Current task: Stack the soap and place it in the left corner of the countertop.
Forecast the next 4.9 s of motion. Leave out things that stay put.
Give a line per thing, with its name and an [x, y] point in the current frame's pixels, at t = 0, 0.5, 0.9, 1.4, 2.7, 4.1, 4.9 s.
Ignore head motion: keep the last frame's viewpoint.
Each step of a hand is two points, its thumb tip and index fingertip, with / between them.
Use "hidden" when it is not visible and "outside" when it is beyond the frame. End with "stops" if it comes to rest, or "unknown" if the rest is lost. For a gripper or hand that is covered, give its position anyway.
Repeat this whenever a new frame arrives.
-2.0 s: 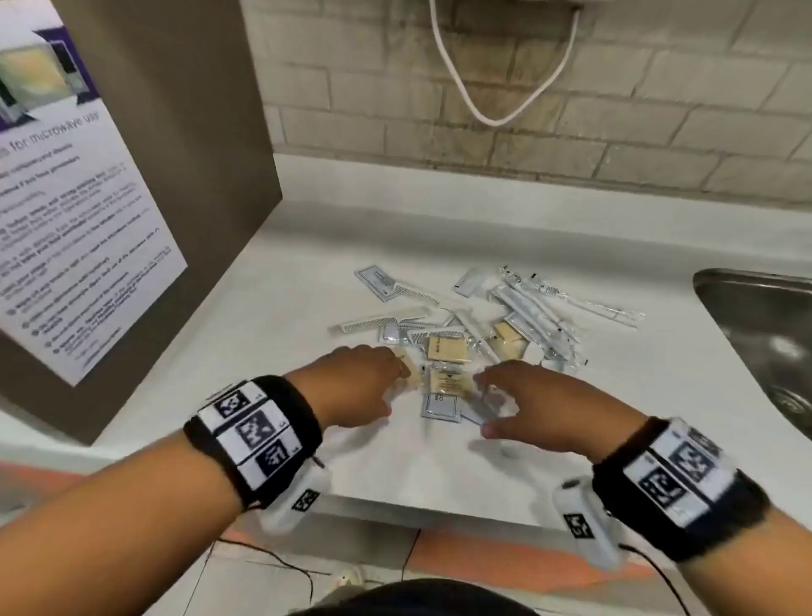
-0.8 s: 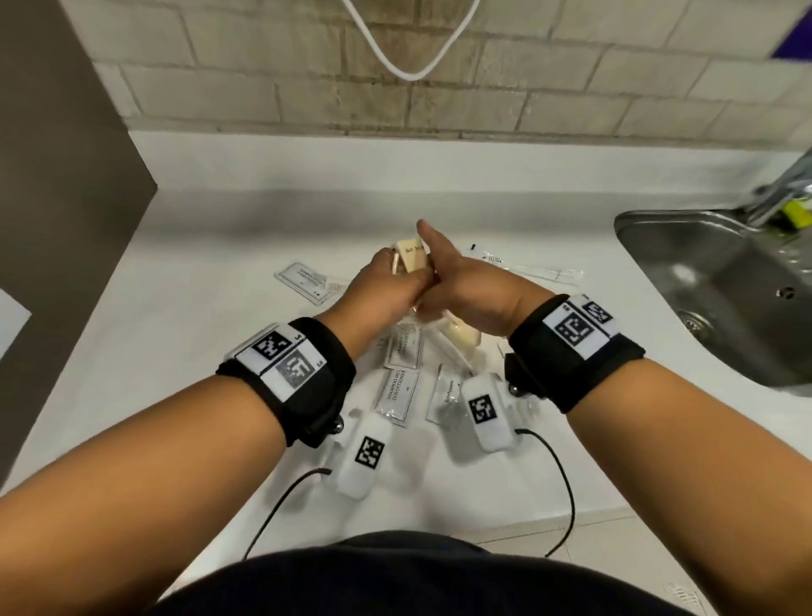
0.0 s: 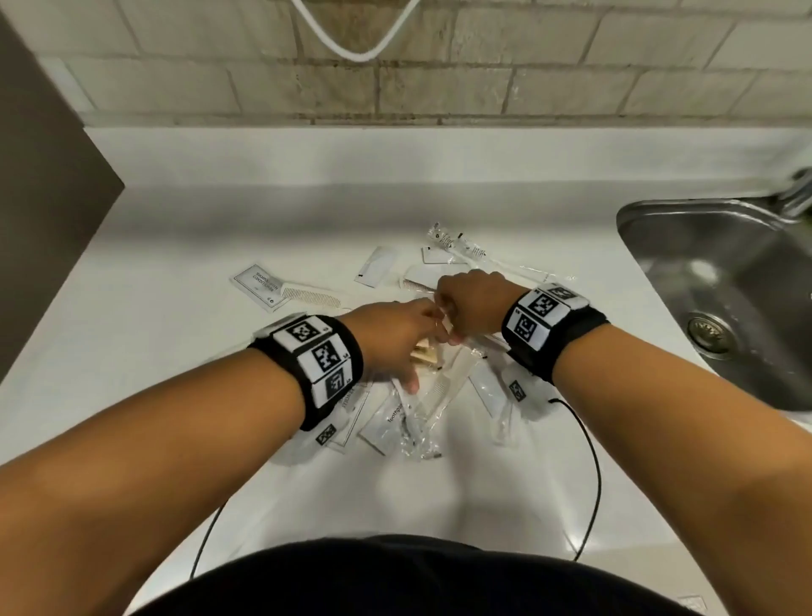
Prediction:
wrapped yellow soap bars: [426, 352] [414, 336] [383, 251] [374, 278] [362, 258] [324, 288] [359, 258]
left hand: [418, 390]/[447, 337] [419, 347]/[423, 322] [390, 246]/[383, 232] [364, 278]/[366, 239] [357, 245]/[362, 240] [326, 227]/[361, 240] [341, 243]/[347, 246]
right hand: [448, 338]/[444, 308] [482, 276]/[502, 264] [464, 256]/[468, 237] [425, 278]/[413, 278] [383, 238]/[392, 243] [410, 214]/[402, 214] [380, 216]/[368, 226]

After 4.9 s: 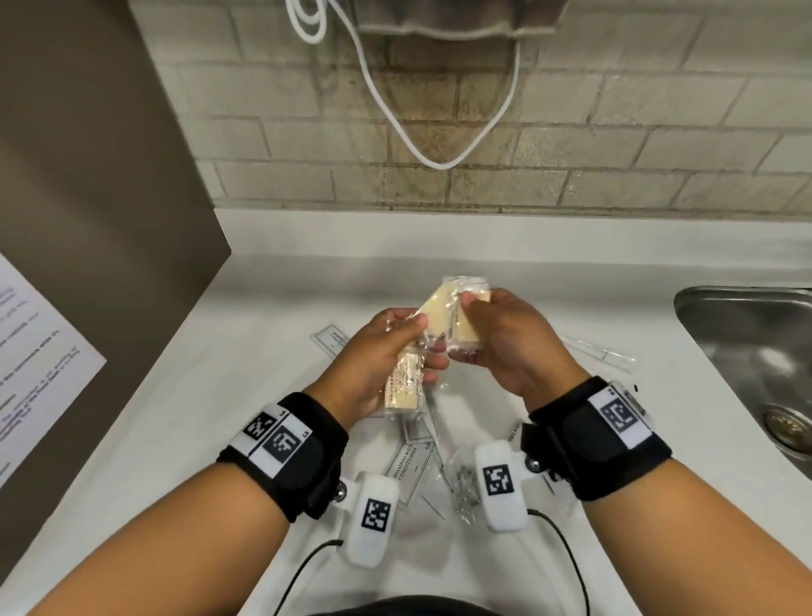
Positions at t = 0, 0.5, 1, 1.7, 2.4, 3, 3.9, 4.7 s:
wrapped yellow soap bars: [438, 328] [420, 357] [422, 329] [448, 327] [458, 362] [461, 335] [424, 336] [428, 352]
left hand: [425, 315]/[426, 317] [383, 276]/[404, 271] [432, 325]/[428, 314] [431, 317]/[425, 319] [420, 298]/[433, 300] [431, 343]/[432, 326] [437, 316]/[455, 324] [426, 290]/[470, 313]
right hand: [459, 294]/[446, 301] [419, 355]/[421, 337] [470, 335]/[460, 305] [469, 312]/[454, 303] [441, 344]/[440, 344] [467, 336]/[459, 323] [430, 313]/[442, 276] [408, 415]/[396, 270]

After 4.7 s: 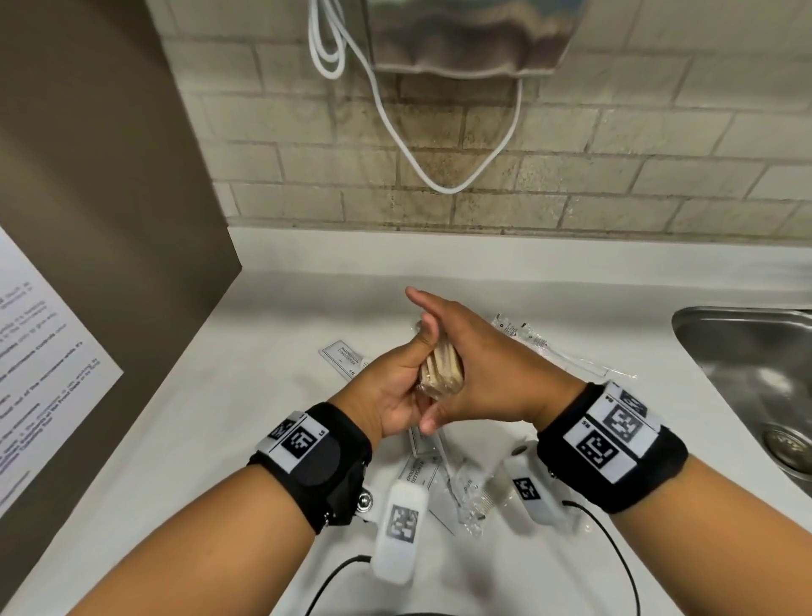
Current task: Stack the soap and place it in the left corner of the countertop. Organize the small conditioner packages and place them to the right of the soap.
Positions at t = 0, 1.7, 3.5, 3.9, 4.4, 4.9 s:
wrapped yellow soap bars: [440, 366] [367, 324] [278, 272] [270, 276] stops
bunch of white conditioner packets: [419, 475] [419, 475] [419, 475] [419, 475] [419, 475] [309, 415]
left hand: [439, 307]/[478, 329] [363, 340]/[371, 319] [258, 271]/[259, 274] [316, 277]/[316, 264] [339, 388]/[335, 369] [319, 423]/[315, 387]
right hand: [420, 427]/[409, 288] [380, 311]/[389, 294] [276, 263]/[278, 268] [323, 279]/[332, 289] [421, 415]/[424, 416] [417, 436]/[464, 422]

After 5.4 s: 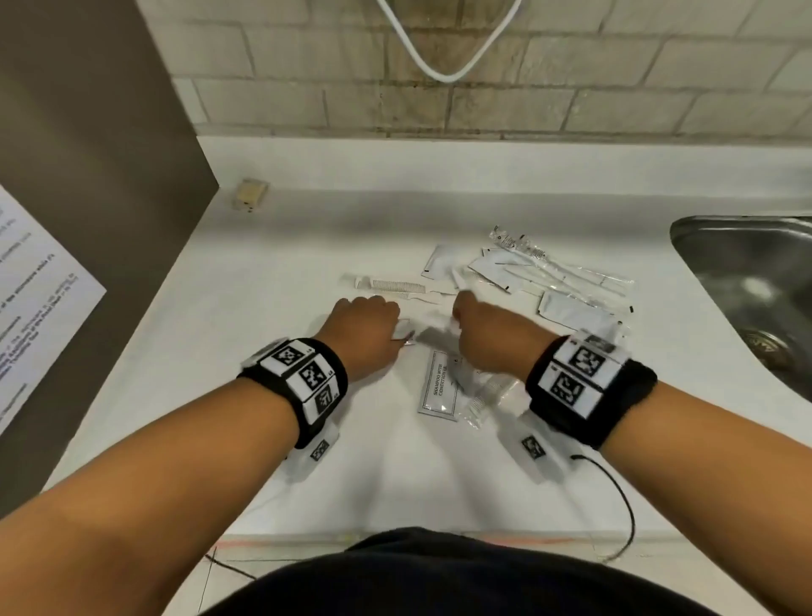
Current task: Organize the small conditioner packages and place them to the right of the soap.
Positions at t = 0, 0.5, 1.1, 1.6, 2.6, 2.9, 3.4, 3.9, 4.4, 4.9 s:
bunch of white conditioner packets: [409, 331] [400, 326] [494, 263] [469, 297] [458, 263] [441, 265] [441, 268] [391, 249] [421, 316] [442, 323]
plastic-wrapped toothbrush: [458, 282] [515, 331] stops
left hand: [406, 334]/[385, 324] [407, 348]/[375, 315] [507, 224]/[519, 255] [494, 282]/[491, 286] [472, 263]/[470, 240] [453, 260]/[452, 242] [461, 256]/[455, 238] [417, 237]/[422, 241] [438, 337]/[418, 330] [441, 336]/[434, 328]
right hand: [459, 338]/[461, 315] [456, 370]/[459, 348] [542, 268]/[528, 262] [564, 328]/[586, 311] [546, 239]/[526, 240] [514, 255]/[492, 250] [478, 251]/[481, 241] [493, 256]/[515, 246] [491, 257]/[500, 250] [489, 304]/[509, 297]

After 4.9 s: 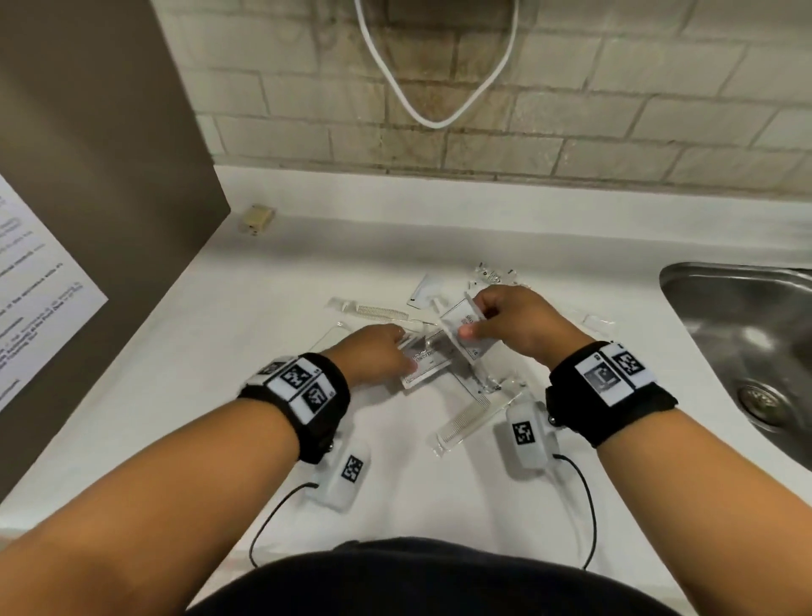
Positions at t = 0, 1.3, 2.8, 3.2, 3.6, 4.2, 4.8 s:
bunch of white conditioner packets: [416, 351] [393, 306] [399, 289] [449, 270] [411, 287] [426, 263] [370, 287]
left hand: [413, 364]/[408, 355] [383, 308]/[380, 284] [393, 270]/[390, 266] [323, 235]/[383, 244] [362, 230]/[391, 219] [394, 268]/[392, 256] [373, 258]/[397, 258]
right hand: [458, 335]/[478, 329] [446, 305]/[438, 296] [466, 264]/[464, 236] [443, 265]/[432, 252] [402, 292]/[393, 262] [412, 266]/[407, 252] [367, 253]/[359, 260]

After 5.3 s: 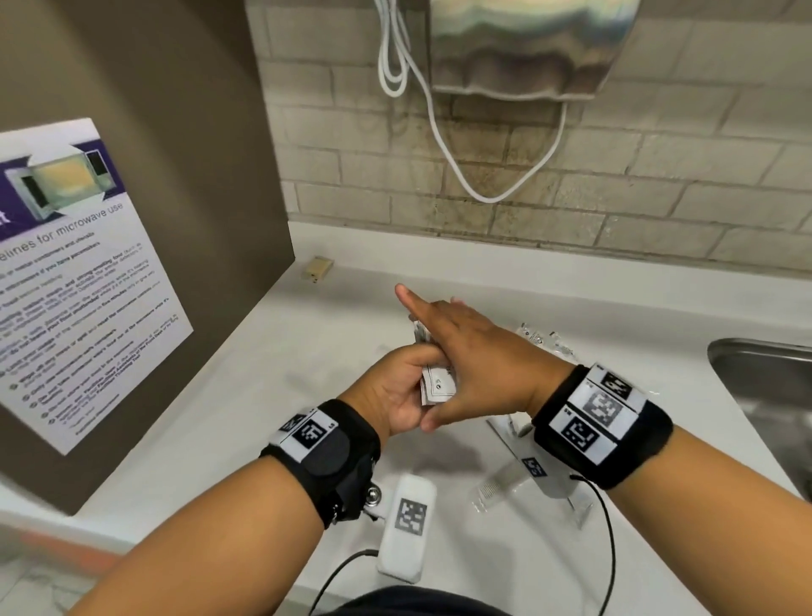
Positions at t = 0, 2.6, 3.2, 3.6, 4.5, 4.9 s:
bunch of white conditioner packets: [435, 375] [374, 285] [375, 276] stops
right hand: [423, 428]/[403, 281] [384, 278]/[385, 279] [387, 270]/[391, 275] [386, 262]/[390, 267] [377, 282]/[385, 260] [398, 269]/[401, 269]

